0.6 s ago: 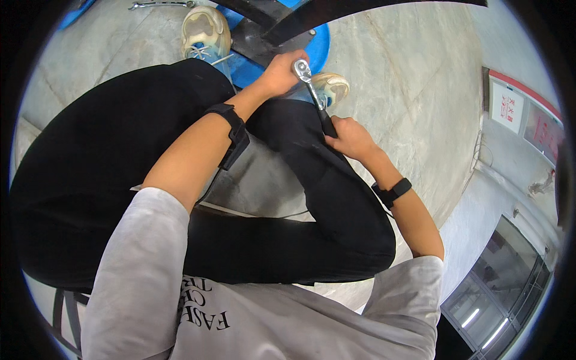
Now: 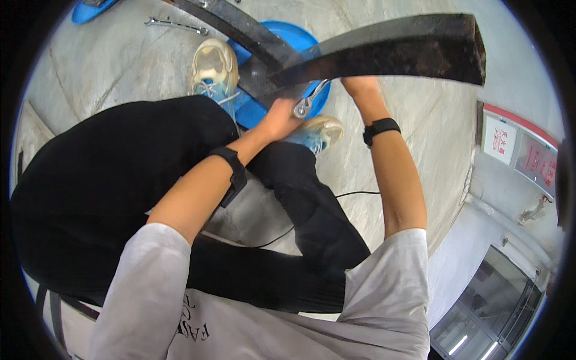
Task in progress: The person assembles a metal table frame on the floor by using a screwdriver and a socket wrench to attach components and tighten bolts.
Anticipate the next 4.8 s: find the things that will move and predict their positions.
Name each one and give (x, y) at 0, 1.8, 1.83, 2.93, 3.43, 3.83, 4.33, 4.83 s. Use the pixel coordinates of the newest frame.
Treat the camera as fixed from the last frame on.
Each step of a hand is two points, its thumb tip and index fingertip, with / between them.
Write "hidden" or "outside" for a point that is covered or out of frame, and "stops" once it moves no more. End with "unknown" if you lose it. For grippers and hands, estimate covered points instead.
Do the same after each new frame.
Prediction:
ratchet socket wrench with black handle: (321, 86) (326, 108) (325, 109) (403, 148) (357, 153) (358, 142) (351, 144) (345, 149)
left hand: (305, 116)/(306, 109) (304, 115)/(308, 110) (303, 114)/(309, 109) (271, 109)/(273, 96) (278, 117)/(282, 104) (281, 111)/(278, 103) (284, 116)/(288, 102) (284, 116)/(280, 105)
right hand: (344, 66)/(340, 59) (320, 114)/(319, 105) (318, 118)/(319, 110) (394, 151)/(394, 145) (339, 159)/(340, 146) (336, 139)/(343, 129) (324, 141)/(333, 133) (318, 152)/(327, 140)

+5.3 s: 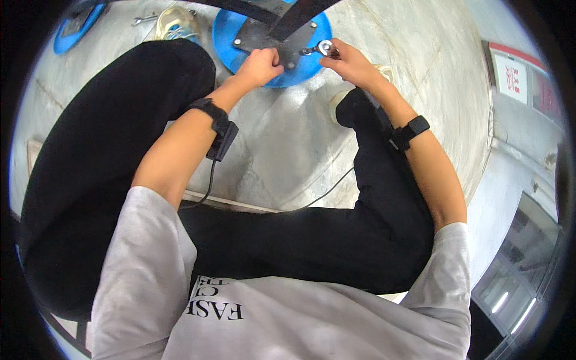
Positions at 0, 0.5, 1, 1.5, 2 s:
ratchet socket wrench with black handle: (347, 65) (337, 66) (416, 84) (480, 125) (476, 127)
left hand: (277, 66)/(271, 63) (276, 70)/(278, 58) (291, 55)/(287, 54) outside (403, 20)/(389, 10)
right hand: (322, 62)/(327, 55) (311, 65)/(318, 64) (393, 75)/(398, 65) (472, 99)/(472, 99) (479, 100)/(478, 107)

